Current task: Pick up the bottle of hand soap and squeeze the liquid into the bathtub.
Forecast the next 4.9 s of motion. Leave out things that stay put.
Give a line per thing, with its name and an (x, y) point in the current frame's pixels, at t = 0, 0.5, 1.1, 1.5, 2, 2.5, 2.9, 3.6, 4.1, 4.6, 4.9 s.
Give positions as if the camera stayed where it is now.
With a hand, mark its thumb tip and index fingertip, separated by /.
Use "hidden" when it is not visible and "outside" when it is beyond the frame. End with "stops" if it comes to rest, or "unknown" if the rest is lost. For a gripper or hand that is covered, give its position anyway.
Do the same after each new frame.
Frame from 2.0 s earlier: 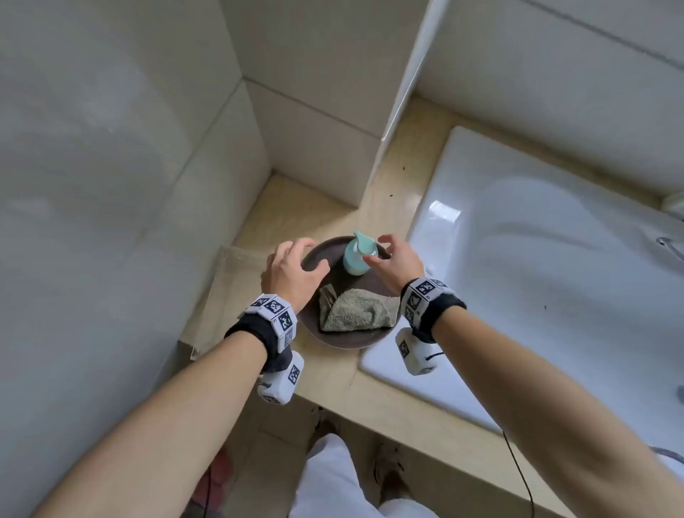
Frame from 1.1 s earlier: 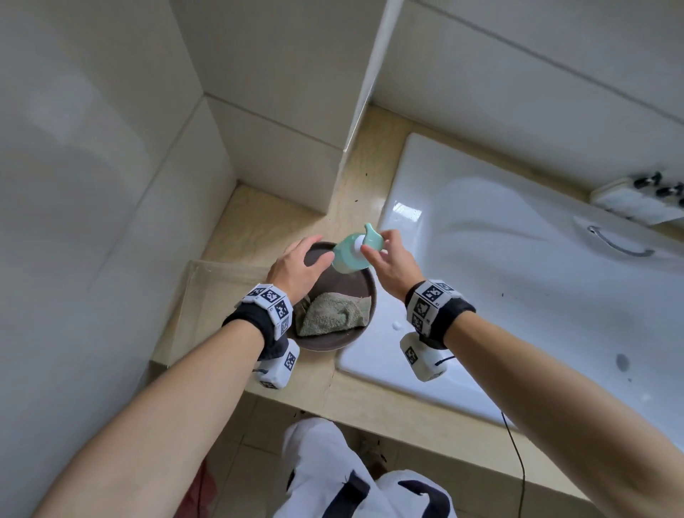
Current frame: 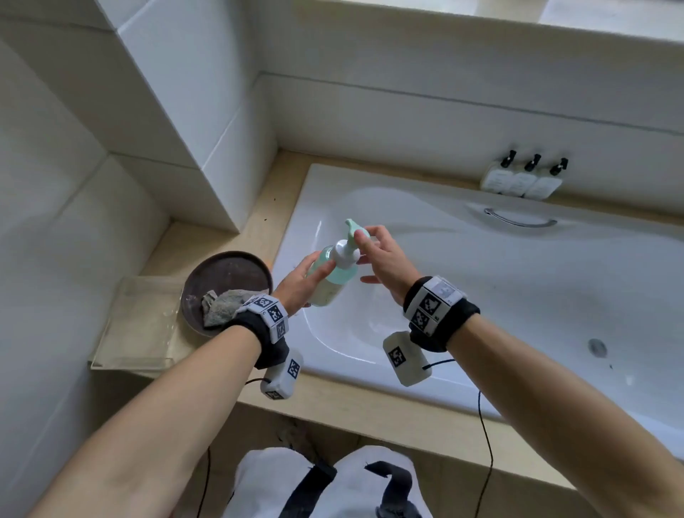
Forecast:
mint green soap pump bottle: (335, 272) (383, 263) (419, 268) (409, 257) (397, 261) (368, 294) (372, 306) (536, 301) (552, 297) (547, 303) (578, 317)
left hand: (336, 256)/(332, 248) (384, 246)/(383, 240) (426, 250)/(417, 247) (418, 237)/(413, 238) (406, 238)/(407, 245) (379, 270)/(379, 275) (385, 283)/(387, 287) (556, 276)/(535, 275) (578, 270)/(555, 271) (574, 276)/(555, 279) (606, 290)/(593, 300)
right hand: (356, 231)/(352, 240) (412, 222)/(392, 239) (446, 236)/(417, 256) (434, 228)/(411, 245) (428, 221)/(399, 255) (398, 255)/(375, 282) (406, 268)/(377, 292) (574, 253)/(519, 289) (585, 251)/(538, 282) (592, 257)/(541, 293) (618, 274)/(570, 307)

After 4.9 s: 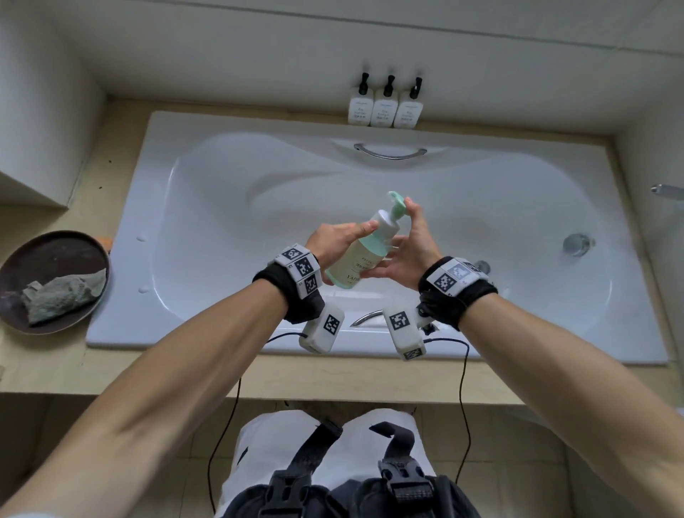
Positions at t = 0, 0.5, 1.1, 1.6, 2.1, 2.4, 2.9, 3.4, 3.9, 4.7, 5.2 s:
mint green soap pump bottle: (362, 253) (482, 255) (517, 260) (523, 275) (553, 278) (603, 274) outside outside outside outside outside
left hand: (378, 221)/(377, 233) (502, 225)/(483, 235) (537, 231)/(526, 242) (547, 244)/(532, 256) (582, 247)/(563, 260) (636, 245)/(611, 254) outside outside outside outside outside
right hand: (396, 201)/(370, 242) (515, 198)/(476, 245) (555, 207)/(512, 242) (571, 220)/(514, 262) (602, 227)/(551, 260) (656, 225)/(596, 259) outside/(673, 259) outside outside outside outside

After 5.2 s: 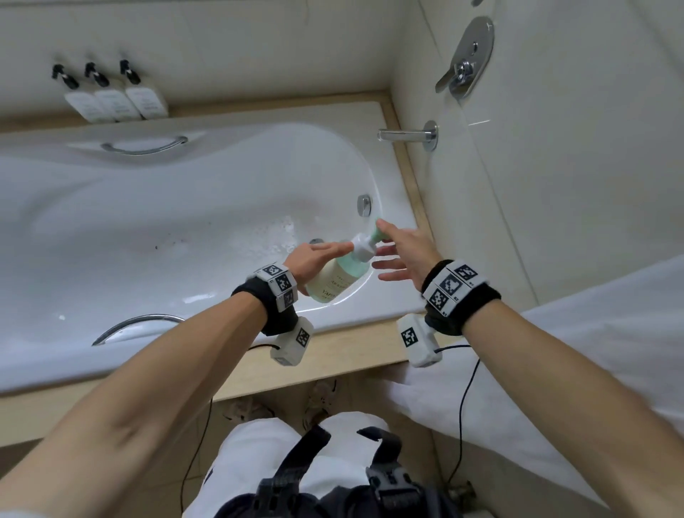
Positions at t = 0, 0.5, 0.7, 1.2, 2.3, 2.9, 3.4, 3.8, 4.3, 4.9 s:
mint green soap pump bottle: (342, 270) (242, 294) (154, 323) outside outside outside outside outside outside outside
left hand: (351, 243)/(348, 245) (234, 269)/(238, 269) (137, 300)/(145, 298) outside outside outside outside outside outside outside
right hand: (376, 220)/(376, 241) (244, 232)/(234, 276) (131, 265)/(147, 308) outside outside outside outside outside outside outside

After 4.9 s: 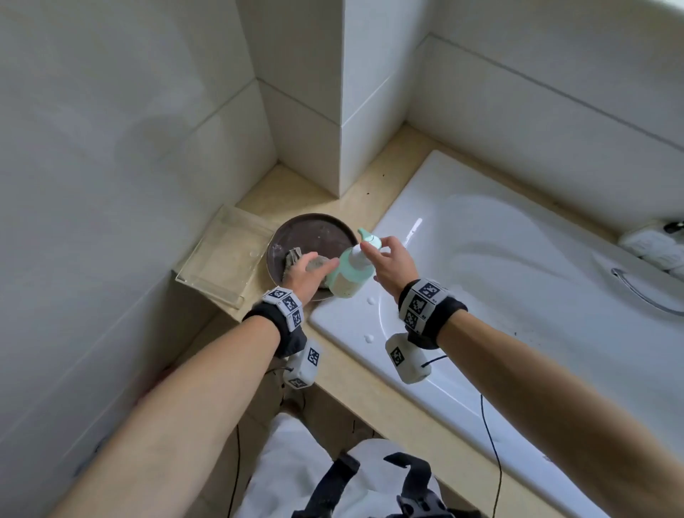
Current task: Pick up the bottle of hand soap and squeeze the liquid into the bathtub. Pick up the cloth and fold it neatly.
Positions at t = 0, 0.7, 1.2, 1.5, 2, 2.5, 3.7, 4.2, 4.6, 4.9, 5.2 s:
mint green soap pump bottle: (352, 268) (331, 220) (324, 218) (332, 224) stops
gray-green cloth: (305, 263) (305, 263) (305, 263) (305, 263) (311, 264) (349, 244) (513, 332) (568, 339) (576, 337) (585, 352) (587, 369)
left hand: (338, 258)/(321, 254) (290, 224)/(287, 217) (289, 230)/(287, 224) (291, 237)/(290, 232) (297, 247)/(295, 242) (343, 242)/(343, 236) (510, 268)/(506, 270) (569, 319)/(561, 322) (574, 322)/(588, 326) (583, 321)/(578, 325) (609, 329)/(593, 336)
right hand: (362, 239)/(371, 247) (330, 204)/(342, 210) (322, 198)/(331, 207) (340, 238)/(342, 248) (329, 262)/(330, 267) (360, 246)/(365, 250) (574, 310)/(555, 324) (649, 312)/(586, 303) (660, 305)/(600, 298) (672, 320)/(650, 336) (677, 338)/(659, 356)

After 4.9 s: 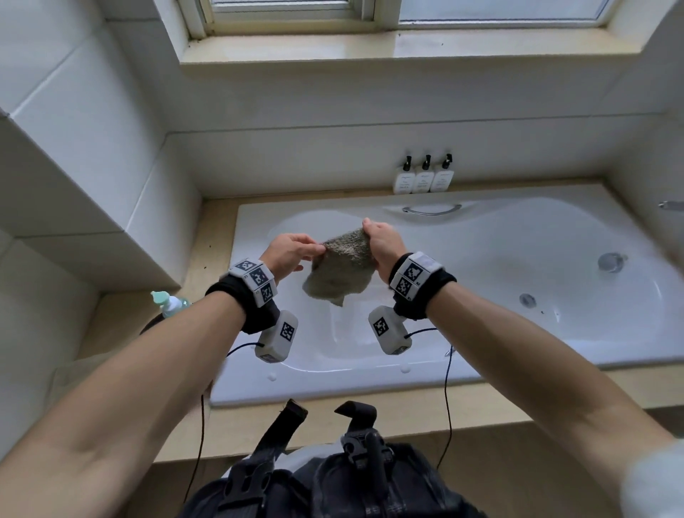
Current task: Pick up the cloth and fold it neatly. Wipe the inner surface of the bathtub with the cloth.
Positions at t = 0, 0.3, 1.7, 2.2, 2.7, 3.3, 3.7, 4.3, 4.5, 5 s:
gray-green cloth: (341, 266) (351, 274) (299, 278) (296, 283) (295, 282) (392, 288) (469, 289) (475, 284) (451, 284) (391, 291)
left hand: (324, 249)/(321, 254) (338, 244)/(334, 253) (312, 245)/(311, 248) (298, 267)/(300, 237) (285, 285)/(302, 255) (382, 268)/(380, 272) (436, 272)/(437, 276) (404, 276)/(383, 271) (383, 278)/(359, 274) (332, 273)/(318, 265)
right hand: (364, 218)/(360, 233) (374, 225)/(371, 240) (343, 276)/(337, 289) (321, 271)/(315, 284) (331, 275)/(341, 257) (389, 286)/(384, 284) (448, 291)/(443, 292) (459, 285)/(458, 286) (444, 284)/(440, 283) (395, 293)/(394, 294)

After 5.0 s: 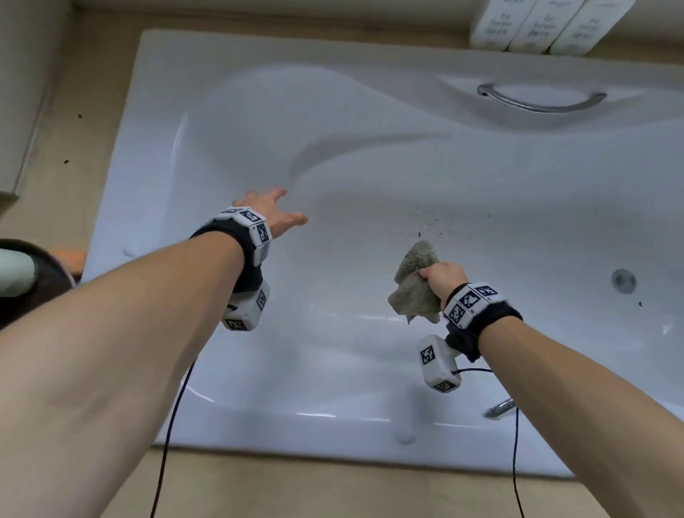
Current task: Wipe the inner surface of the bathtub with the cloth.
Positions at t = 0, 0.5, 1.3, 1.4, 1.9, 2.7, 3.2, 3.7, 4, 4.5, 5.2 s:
gray-green cloth: (416, 282) (403, 226) (371, 183) (362, 186) (321, 232) (364, 247) (387, 256) (383, 268) (401, 212) (412, 263) (449, 211)
left hand: (304, 217)/(282, 190) (312, 223)/(301, 201) (302, 232)/(296, 218) (300, 232)/(294, 220) (294, 242)/(290, 243) (318, 261)/(319, 255) (347, 254)/(348, 246) (363, 256)/(362, 232) (367, 251)/(364, 231) (370, 257)/(366, 240) (382, 258)/(380, 242)
right hand: (422, 272)/(420, 275) (415, 220)/(412, 223) (373, 176)/(372, 180) (364, 179)/(366, 185) (318, 254)/(307, 244) (359, 274)/(352, 260) (380, 284)/(376, 267) (384, 293)/(372, 280) (390, 237)/(388, 223) (400, 293)/(399, 274) (435, 231)/(436, 222)

